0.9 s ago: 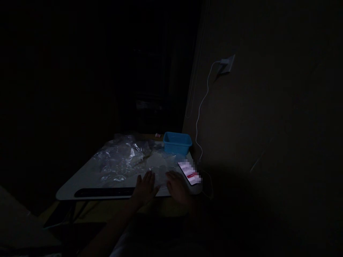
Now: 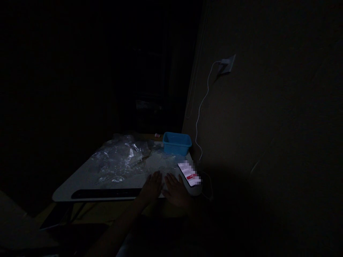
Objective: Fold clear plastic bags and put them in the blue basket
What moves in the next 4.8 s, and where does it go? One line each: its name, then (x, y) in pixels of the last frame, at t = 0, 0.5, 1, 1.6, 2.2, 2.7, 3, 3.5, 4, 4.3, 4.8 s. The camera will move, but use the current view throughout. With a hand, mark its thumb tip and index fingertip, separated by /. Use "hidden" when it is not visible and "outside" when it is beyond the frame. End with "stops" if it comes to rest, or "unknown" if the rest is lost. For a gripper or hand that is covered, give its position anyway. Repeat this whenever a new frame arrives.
right hand: (163, 191)/(164, 178) (166, 188)/(169, 176) (164, 181)/(167, 171) stops

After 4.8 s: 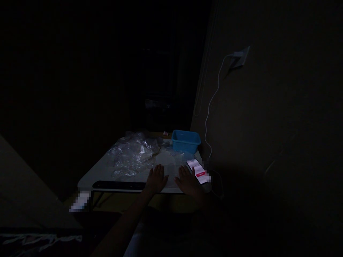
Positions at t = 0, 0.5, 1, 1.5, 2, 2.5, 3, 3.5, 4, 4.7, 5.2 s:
left hand: (167, 176)/(164, 167) (167, 176)/(164, 167) (167, 175)/(162, 167) (164, 170)/(163, 162) (175, 177)/(173, 169) (164, 174)/(162, 166) (164, 174)/(162, 166) (165, 174)/(162, 166) (161, 172)/(160, 165) (176, 190)/(177, 179) (172, 194)/(175, 181)
right hand: (175, 177)/(178, 169) (171, 177)/(172, 168) (178, 176)/(181, 168) (178, 176)/(181, 167) (177, 176)/(181, 167) (178, 177)/(181, 168) (168, 175)/(168, 166) (179, 177)/(181, 168) unknown

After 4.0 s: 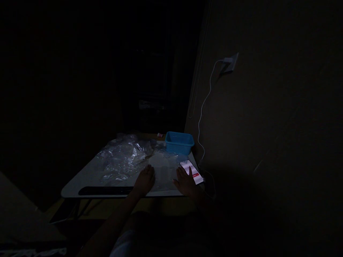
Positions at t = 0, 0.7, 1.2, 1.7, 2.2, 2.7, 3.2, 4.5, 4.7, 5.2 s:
left hand: (154, 175)/(153, 168) (169, 193)/(170, 181) (165, 198)/(168, 184) (159, 196)/(170, 186) (161, 194)/(169, 187) (158, 165)/(160, 166) (156, 175)/(156, 176) (153, 176)/(154, 178) (153, 176)/(154, 178) (156, 185)/(160, 177)

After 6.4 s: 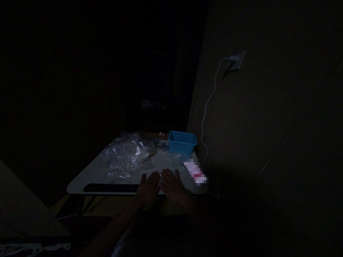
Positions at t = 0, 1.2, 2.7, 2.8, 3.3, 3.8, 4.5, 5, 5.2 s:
clear plastic bag: (164, 182) (165, 181) (163, 182) (163, 182) (166, 181) (166, 181) (168, 181) (165, 180) (165, 170)
left hand: (159, 186)/(161, 176) (160, 186)/(161, 175) (159, 186)/(161, 176) (159, 186)/(161, 176) (159, 185)/(161, 175) (159, 185)/(161, 176) (159, 186)/(160, 173) (157, 174)/(154, 176) (156, 169)/(154, 173)
right hand: (160, 184)/(160, 174) (169, 179)/(170, 169) (160, 185)/(161, 174) (162, 185)/(163, 174) (175, 180)/(175, 172) (176, 175)/(173, 169) (174, 177)/(173, 177) (171, 171)/(171, 170) (175, 167)/(173, 167)

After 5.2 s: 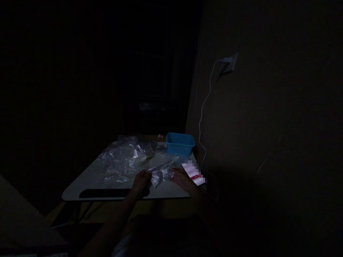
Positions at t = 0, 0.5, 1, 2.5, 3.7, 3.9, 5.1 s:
left hand: (153, 172)/(151, 176) (160, 172)/(162, 174) (161, 167)/(162, 168) (160, 170)/(159, 170) (161, 171)/(161, 170) (160, 171)/(160, 167) (157, 181)/(159, 172)
right hand: (172, 170)/(170, 169) (166, 171)/(166, 168) (168, 170)/(168, 173) (171, 170)/(170, 171) (172, 168)/(171, 165) (172, 172)/(171, 164) (160, 180)/(160, 169)

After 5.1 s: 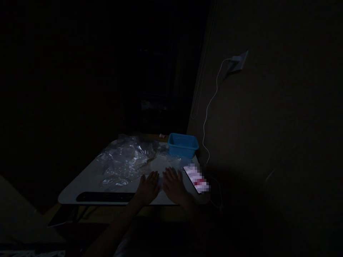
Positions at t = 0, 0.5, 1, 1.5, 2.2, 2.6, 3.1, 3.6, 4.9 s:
left hand: (158, 185)/(160, 175) (158, 186)/(159, 175) (159, 185)/(160, 175) (159, 185)/(160, 175) (159, 185)/(159, 175) (158, 184)/(159, 174) (159, 186)/(161, 176) (159, 185)/(162, 176) (164, 192)/(166, 179)
right hand: (162, 185)/(161, 173) (160, 187)/(160, 177) (169, 184)/(170, 174) (163, 183)/(164, 173) (179, 183)/(174, 174) (177, 185)/(170, 180) (177, 186)/(170, 183) (166, 186)/(165, 175) (165, 187)/(167, 172)

